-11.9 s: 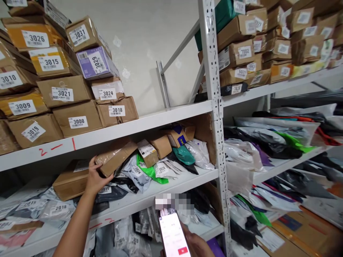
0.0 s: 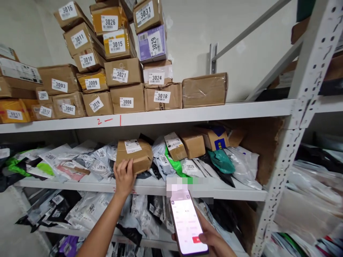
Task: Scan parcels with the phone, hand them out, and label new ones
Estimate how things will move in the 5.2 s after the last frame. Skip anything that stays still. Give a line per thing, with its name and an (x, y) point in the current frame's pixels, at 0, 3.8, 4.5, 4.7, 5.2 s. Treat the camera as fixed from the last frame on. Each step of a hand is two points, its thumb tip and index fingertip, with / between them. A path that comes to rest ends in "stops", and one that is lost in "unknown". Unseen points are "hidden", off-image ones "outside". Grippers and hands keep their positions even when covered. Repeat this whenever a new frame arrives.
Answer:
smartphone: (187, 223) (245, 194) (301, 228) (297, 238) (291, 242)
crumpled taped cardboard box: (134, 155) hidden (218, 49) (215, 51) (215, 51)
right hand: (197, 234)/(183, 202) (270, 228)/(240, 178) (333, 254)/(300, 213) outside/(291, 218) outside/(284, 219)

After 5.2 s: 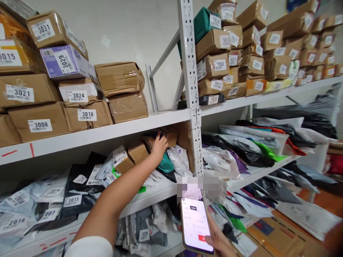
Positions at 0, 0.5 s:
cardboard box with blue tape: (153, 141) (153, 152)
left hand: (164, 148)/(171, 145) (152, 170)/(154, 159)

